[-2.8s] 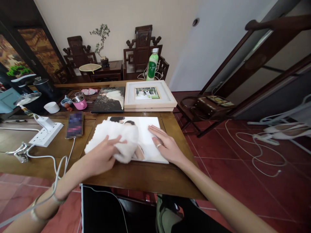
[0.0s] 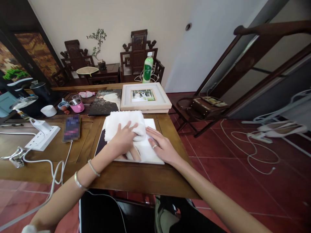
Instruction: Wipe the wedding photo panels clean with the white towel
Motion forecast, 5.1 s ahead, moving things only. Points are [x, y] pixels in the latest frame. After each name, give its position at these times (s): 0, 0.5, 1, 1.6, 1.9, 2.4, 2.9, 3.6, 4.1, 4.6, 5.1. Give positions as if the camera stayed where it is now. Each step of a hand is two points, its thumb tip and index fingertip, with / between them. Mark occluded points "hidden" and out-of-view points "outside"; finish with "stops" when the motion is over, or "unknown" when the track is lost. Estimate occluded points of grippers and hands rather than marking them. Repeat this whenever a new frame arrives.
white towel: [124, 126] [125, 160] [126, 137] [118, 150] [128, 126] [128, 121] [125, 161] [125, 145] [120, 124] [104, 130] [103, 150]
left hand: [127, 140]/[138, 135] [129, 184]/[140, 183] [126, 154]/[140, 154] [117, 169]/[130, 173] [133, 134]/[140, 137] [131, 129]/[138, 132] [129, 184]/[137, 185] [130, 166]/[138, 163] [122, 137]/[132, 137] [100, 145]/[111, 148] [97, 170]/[112, 174]
right hand: [149, 139]/[142, 131] [149, 139]/[142, 130] [154, 133]/[147, 126] [147, 140]/[141, 133] stops

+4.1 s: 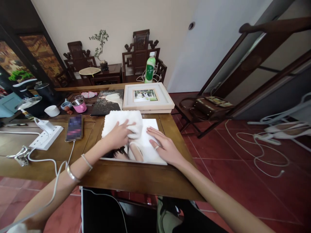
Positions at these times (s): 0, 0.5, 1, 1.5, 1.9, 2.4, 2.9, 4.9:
white towel: [122, 124] [107, 130] [106, 150] [125, 138] [124, 143] [147, 144] [98, 147] [113, 149]
white wedding photo panel with yellow stand: [133, 140] [132, 140] [132, 141] [132, 141] [132, 141] [132, 140] [131, 141] [180, 96]
left hand: [124, 137]/[134, 137] [102, 144]/[113, 147] [100, 169]/[115, 174] [128, 157]/[142, 156] [124, 163]/[138, 162] [156, 164]/[161, 163] [100, 164]/[110, 165] [118, 171]/[124, 158]

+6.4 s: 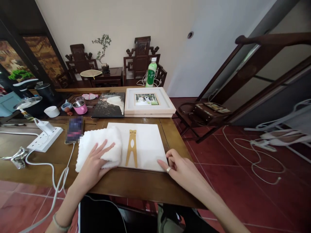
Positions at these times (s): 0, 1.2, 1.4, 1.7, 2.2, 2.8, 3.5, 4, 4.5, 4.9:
white towel: [99, 148] [109, 127] [110, 128] [105, 155] [112, 126] [109, 147] [104, 161] [115, 127] [124, 126] [123, 126]
left hand: [115, 166]/[112, 166] [108, 140]/[118, 138] [111, 143]/[120, 143] [106, 174]/[112, 180] [119, 139]/[124, 137] [115, 165]/[120, 167] [111, 180]/[114, 184] [131, 134]/[131, 134] [137, 134]/[139, 132] [138, 137]/[140, 133]
right hand: [160, 161]/[168, 163] [147, 144]/[143, 134] [147, 144]/[143, 133] [147, 144]/[143, 133] [147, 144]/[144, 133] [150, 141]/[145, 132] [150, 142]/[145, 133] [149, 142]/[144, 133] [149, 142]/[144, 133] [152, 139]/[145, 131]

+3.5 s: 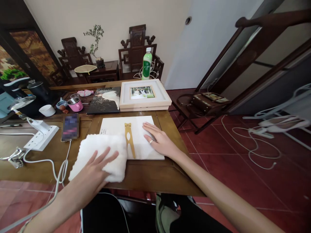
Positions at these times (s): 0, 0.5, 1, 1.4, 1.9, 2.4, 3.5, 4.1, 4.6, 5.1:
white towel: [100, 157] [110, 123] [118, 121] [118, 121] [127, 149] [126, 125] [141, 161] [141, 117] [122, 127] [126, 130]
left hand: [107, 174]/[110, 178] [125, 128]/[126, 129] [132, 129]/[134, 126] [133, 132]/[135, 127] [138, 169]/[143, 168] [136, 141]/[142, 137] [154, 188]/[153, 183] [148, 123]/[151, 126] [131, 141]/[135, 140] [131, 144]/[140, 141]
right hand: [145, 135]/[140, 127] [145, 136]/[140, 127] [144, 136]/[139, 127] [147, 133]/[140, 125] [148, 134]/[140, 126] [147, 134]/[139, 125] [153, 126]/[145, 122] [147, 135]/[140, 130] [147, 135]/[140, 127] [148, 135]/[139, 127]

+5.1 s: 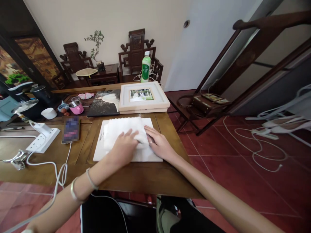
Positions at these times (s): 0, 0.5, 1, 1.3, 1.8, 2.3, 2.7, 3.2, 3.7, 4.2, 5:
white towel: [125, 132] [126, 154] [125, 129] [127, 165] [123, 128] [121, 138] [116, 144] [106, 128] [100, 157] [107, 132] [103, 123]
left hand: [130, 146]/[139, 143] [138, 168]/[140, 164] [134, 144]/[137, 141] [143, 183]/[142, 176] [128, 146]/[135, 142] [125, 154]/[135, 152] [118, 162]/[128, 164] [109, 142]/[119, 141] [96, 178]/[107, 184] [110, 147]/[121, 146] [107, 134]/[114, 136]

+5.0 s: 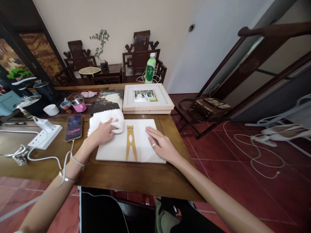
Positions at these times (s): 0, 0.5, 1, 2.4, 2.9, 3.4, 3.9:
white towel: [106, 122] [107, 142] [121, 120] [131, 153] [128, 124] [129, 139] [128, 140]
left hand: [110, 133]/[117, 135] [104, 156]/[115, 162] [127, 129]/[133, 132] [139, 173]/[142, 169] [134, 138]/[140, 135] [137, 156]/[142, 152] [139, 157]/[142, 153]

